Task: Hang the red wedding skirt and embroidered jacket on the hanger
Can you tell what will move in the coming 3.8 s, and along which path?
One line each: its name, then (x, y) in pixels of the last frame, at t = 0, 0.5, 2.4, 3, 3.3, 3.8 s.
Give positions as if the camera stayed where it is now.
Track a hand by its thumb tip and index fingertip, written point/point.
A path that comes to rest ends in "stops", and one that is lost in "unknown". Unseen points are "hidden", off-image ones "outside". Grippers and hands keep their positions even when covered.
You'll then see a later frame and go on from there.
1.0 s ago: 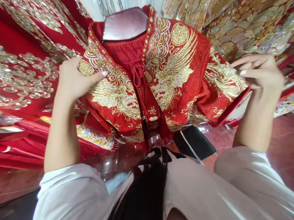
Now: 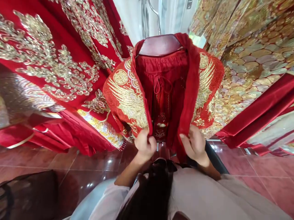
left hand: (147, 132)/(151, 126) (154, 123)/(153, 118) (159, 140)/(159, 139) (160, 140)/(158, 139) (160, 139)/(157, 137) (160, 138)/(157, 136)
right hand: (178, 130)/(177, 122) (169, 116)/(168, 113) (164, 142)/(167, 141) (163, 141)/(167, 141) (162, 141)/(165, 140) (162, 140)/(164, 137)

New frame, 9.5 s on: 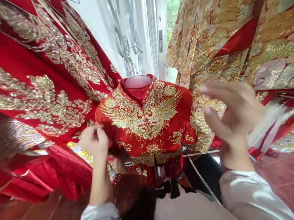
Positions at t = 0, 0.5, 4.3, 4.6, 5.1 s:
red jacket with gold phoenix embroidery: (146, 119) (149, 122) hidden (197, 186) (193, 179)
red pleated wedding skirt: (163, 171) (163, 171) (149, 114) (149, 116) (151, 121)
left hand: (104, 126)/(106, 123) (114, 102)/(113, 106) (135, 137)/(134, 134) (145, 122)/(145, 124) (151, 127)/(150, 123)

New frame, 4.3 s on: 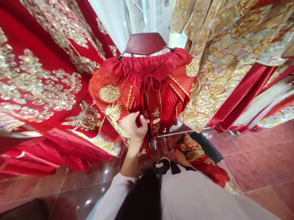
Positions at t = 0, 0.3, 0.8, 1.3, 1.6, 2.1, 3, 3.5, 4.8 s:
red pleated wedding skirt: (147, 95) (147, 98) (152, 105) (154, 102) (153, 103) (152, 101) (153, 98) stops
left hand: (139, 117)/(138, 114) (149, 102)/(148, 104) (157, 107)/(154, 103) (149, 114)/(147, 111) (154, 114)/(155, 108) (156, 114)/(158, 113) (157, 114)/(158, 114) (158, 115)/(159, 115) (155, 117)/(160, 114)

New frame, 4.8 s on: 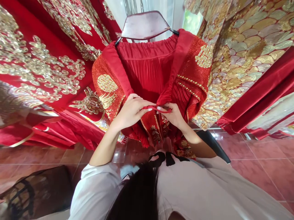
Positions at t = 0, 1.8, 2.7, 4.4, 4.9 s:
red pleated wedding skirt: (153, 89) (153, 109) (153, 118) (160, 104) (159, 94)
maroon hanger with metal hook: (145, 26) (145, 26) (145, 26) (141, 28) (138, 29)
left hand: (151, 108)/(158, 106) (107, 77)/(100, 78) (111, 94)/(108, 97) (178, 31)/(173, 42) (179, 26)/(170, 28)
right hand: (156, 107)/(156, 111) (214, 49)/(215, 48) (225, 41)/(210, 59) (211, 69)/(209, 58) (187, 18)/(174, 9)

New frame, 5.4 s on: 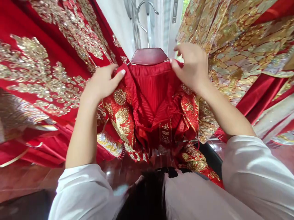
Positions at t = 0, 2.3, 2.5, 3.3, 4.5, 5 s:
left hand: (125, 71)/(123, 70) (122, 74)/(125, 72) (120, 69)/(122, 73) (123, 55)/(117, 56) (122, 66)/(125, 78) (139, 68)/(125, 73)
right hand: (171, 62)/(171, 55) (184, 68)/(178, 62) (176, 68)/(179, 71) (165, 59)/(174, 67) (186, 65)/(190, 72) (173, 67)/(172, 64)

